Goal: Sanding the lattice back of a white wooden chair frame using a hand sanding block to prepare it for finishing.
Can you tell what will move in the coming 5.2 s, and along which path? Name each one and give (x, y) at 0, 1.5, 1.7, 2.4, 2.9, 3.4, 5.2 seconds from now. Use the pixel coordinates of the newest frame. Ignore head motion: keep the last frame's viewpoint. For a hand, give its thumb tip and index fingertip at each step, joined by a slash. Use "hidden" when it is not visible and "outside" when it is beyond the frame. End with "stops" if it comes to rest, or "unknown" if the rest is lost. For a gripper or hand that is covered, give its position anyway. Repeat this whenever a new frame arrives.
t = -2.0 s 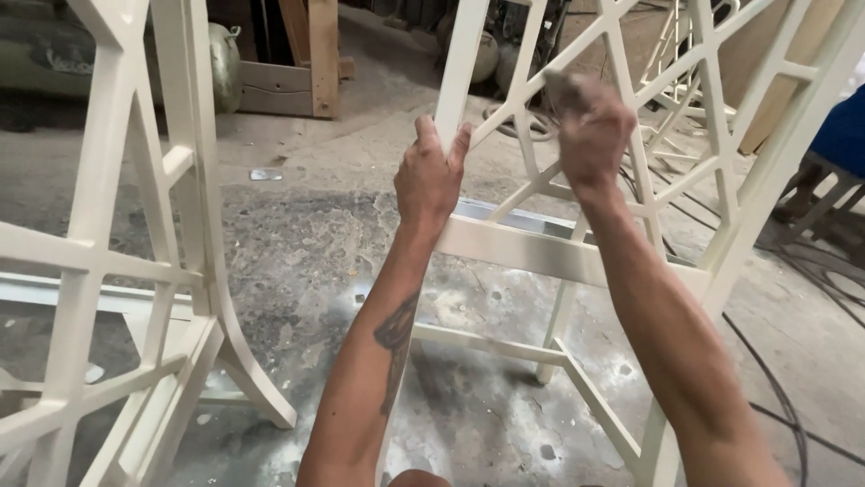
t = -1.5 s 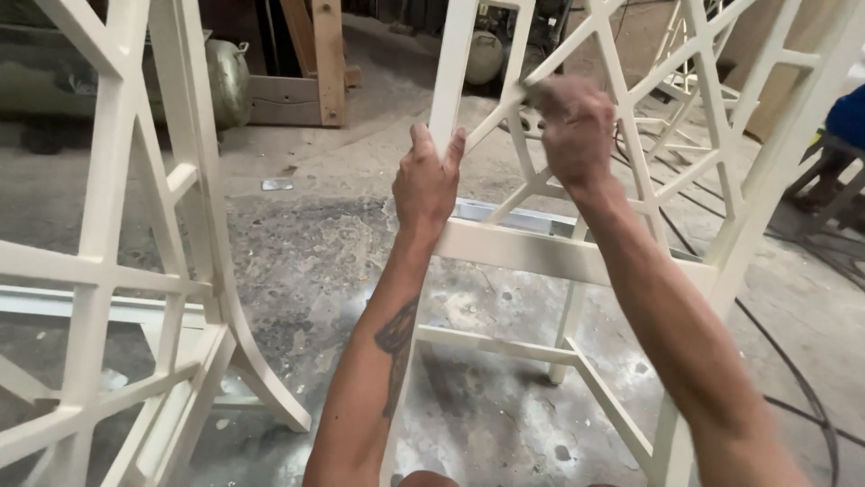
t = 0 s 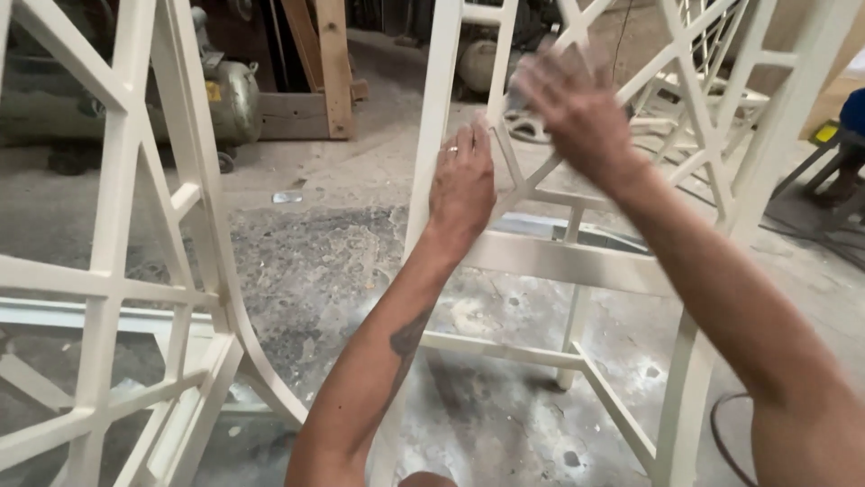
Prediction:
small gray sanding block: (522, 97) (498, 56) (506, 56) (505, 63) (490, 59) (509, 61) (465, 28)
white lattice-back wooden chair frame: (584, 183) (557, 192) (546, 195) (546, 198) (542, 197) (545, 196) hidden
left hand: (481, 162)/(478, 113) (502, 65)/(499, 65) (502, 75)/(501, 67) (501, 64)/(506, 56) (497, 73)/(496, 56) (507, 73)/(506, 61) (479, 31)/(480, 26)
right hand: (562, 98)/(512, 68) (727, 209)/(718, 228) (719, 216)/(703, 243) (733, 220)/(714, 236) (728, 219)/(707, 237) (741, 219)/(719, 225) unknown

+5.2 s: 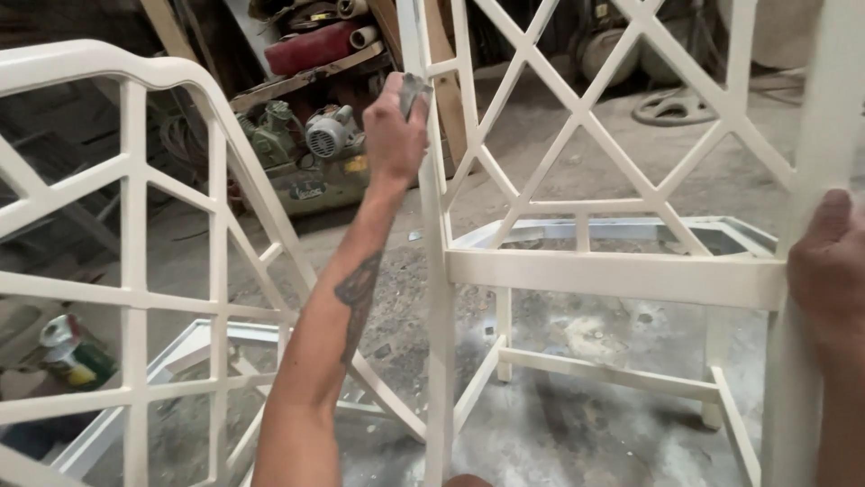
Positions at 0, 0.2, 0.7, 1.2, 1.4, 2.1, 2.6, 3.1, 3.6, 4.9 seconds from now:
small gray sanding block: (414, 95) (469, 84) (515, 64) (479, 100) (445, 58) (463, 70) (521, 232) (447, 224) (641, 157) (450, 10)
white lattice-back wooden chair frame: hidden (590, 194) (587, 195) (590, 192) (591, 193) (589, 195) (586, 192) (586, 192) (587, 182) (531, 174)
left hand: (425, 93)/(427, 88) (468, 86)/(480, 85) (499, 84)/(511, 66) (465, 115)/(477, 121) (460, 43)/(455, 68) (466, 55)/(468, 67) (529, 225)/(541, 218) (425, 204)/(444, 187) (450, 195)/(445, 202) (399, 33)/(409, 55)

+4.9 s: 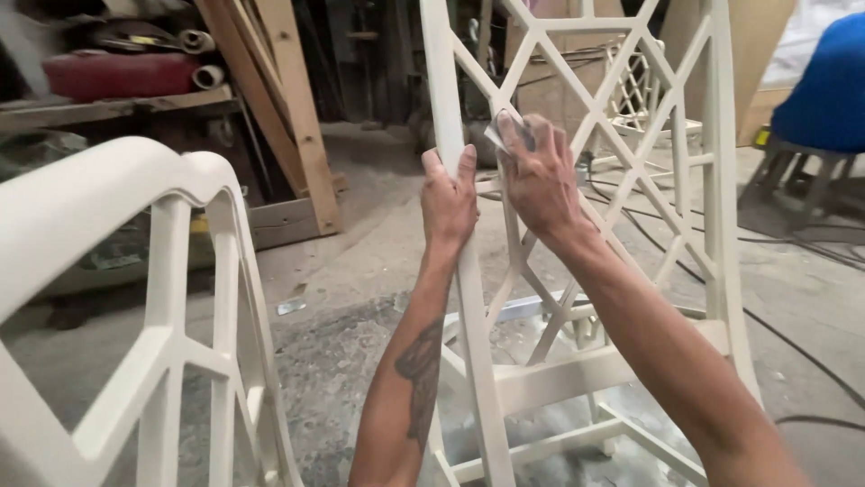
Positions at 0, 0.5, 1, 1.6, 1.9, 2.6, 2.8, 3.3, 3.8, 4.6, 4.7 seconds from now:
small gray sanding block: (508, 135) (485, 104) (508, 132) (500, 75) (496, 76) (496, 51) (479, 39) (487, 61) (484, 78) (487, 74) (492, 85)
right hand: (495, 137)/(497, 104) (483, 113)/(479, 100) (500, 138)/(490, 123) (483, 82)/(501, 71) (477, 73)/(486, 64) (486, 32)/(490, 57) (470, 58)/(477, 50) (479, 69)/(495, 91) (485, 98)/(497, 98) (474, 78)/(482, 79) (481, 88)/(478, 80)

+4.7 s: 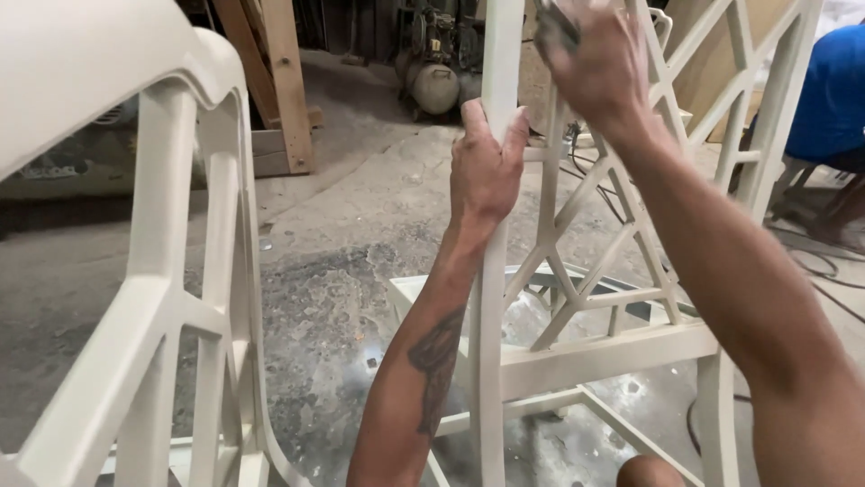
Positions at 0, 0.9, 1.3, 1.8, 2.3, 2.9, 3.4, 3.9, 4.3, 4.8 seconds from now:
small gray sanding block: (556, 26) (576, 24) (588, 70) (556, 74) (558, 68) (572, 35) (563, 40) (540, 186) (598, 112) (648, 146)
white lattice-back wooden chair frame: (608, 275) (623, 272) (625, 272) (618, 272) (621, 272) (622, 271) (615, 267) (590, 235) (650, 175) outside
left hand: (528, 113)/(501, 122) (530, 108)/(503, 120) (532, 109)/(504, 118) (529, 106)/(503, 115) (532, 107)/(506, 116) (529, 104)/(508, 122) (518, 98)/(497, 121) (480, 77)/(470, 101) (503, 60)/(485, 88) outside
right hand: (541, 26)/(540, 15) (544, 39)/(586, 23) (546, 69)/(569, 89) (568, 73)/(566, 30) (577, 89)/(562, 53) (589, 87)/(569, 28) (577, 83)/(556, 32) (570, 222)/(540, 185) (615, 122)/(601, 111) (656, 141)/(664, 155)

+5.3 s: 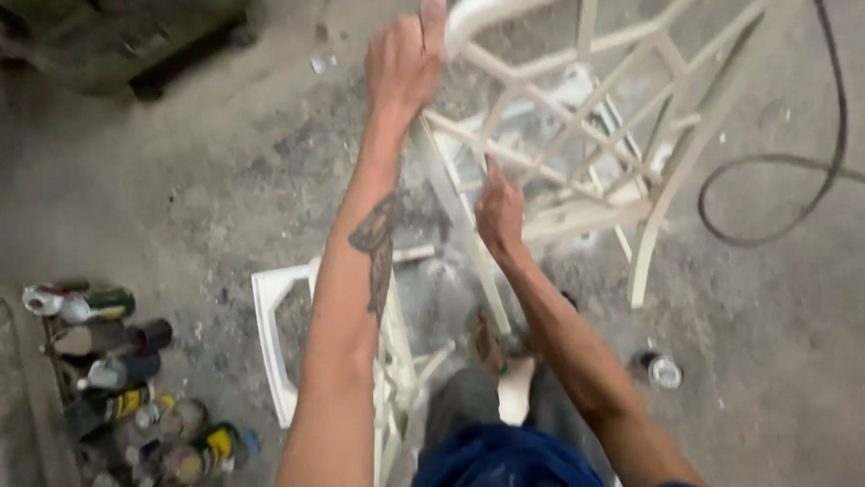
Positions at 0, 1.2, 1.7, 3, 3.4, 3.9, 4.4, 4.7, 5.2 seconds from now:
small gray sanding block: (484, 172) (482, 180) (488, 187) (487, 192) (487, 188) (492, 186) (484, 180) (509, 219) (504, 225)
white lattice-back wooden chair frame: (561, 146) (562, 173) (566, 184) (556, 183) (558, 181) (568, 184) (597, 180) (605, 184) (604, 186)
left hand: outside/(430, 57) (428, 15)/(430, 77) (433, 31)/(438, 86) (436, 34)/(442, 90) (436, 37)/(437, 86) (440, 40)/(445, 93) (442, 31)/(432, 87) (452, 31)/(446, 83) (454, 37)/(449, 97)
right hand: (497, 190)/(489, 154) (488, 207)/(485, 164) (492, 207)/(490, 181) (493, 211)/(490, 176) (495, 216)/(491, 185) (494, 210)/(488, 179) (482, 218)/(481, 180) (508, 242)/(506, 209) (507, 222)/(505, 221)

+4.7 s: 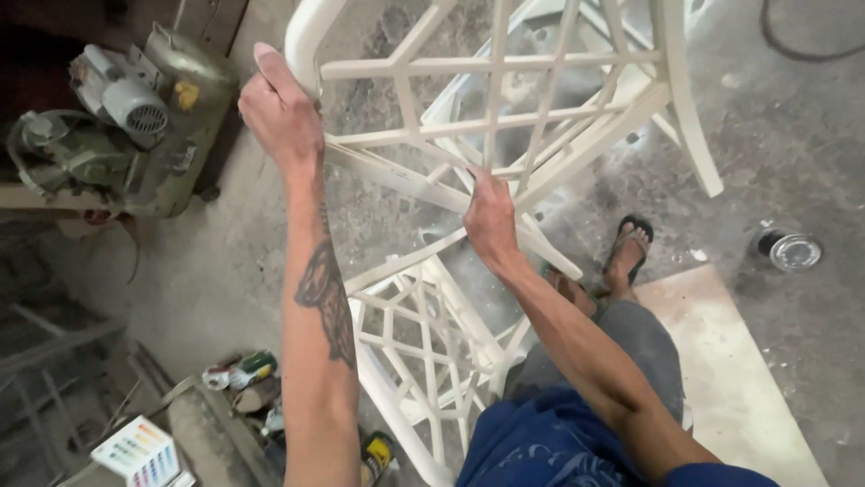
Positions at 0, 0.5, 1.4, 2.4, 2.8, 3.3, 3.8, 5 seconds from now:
small gray sanding block: (476, 177) (471, 187) (443, 185) (441, 182) (422, 208) (441, 197) (444, 198) hidden
white lattice-back wooden chair frame: (520, 103) (518, 106) (495, 115) (475, 130) (477, 130) (464, 146) (456, 153) (450, 157)
left hand: (270, 55)/(314, 96) (272, 60)/(319, 108) (279, 80)/(317, 120) (272, 89)/(314, 124) (283, 87)/(319, 122) (279, 98)/(320, 132) (276, 102)/(318, 136) (295, 77)/(272, 65)
right hand: (486, 199)/(468, 168) (471, 182)/(470, 182) (449, 168)/(435, 177) (446, 158)/(441, 172) (436, 179)/(435, 192) (443, 164)/(436, 170) (441, 169)/(440, 163) unknown

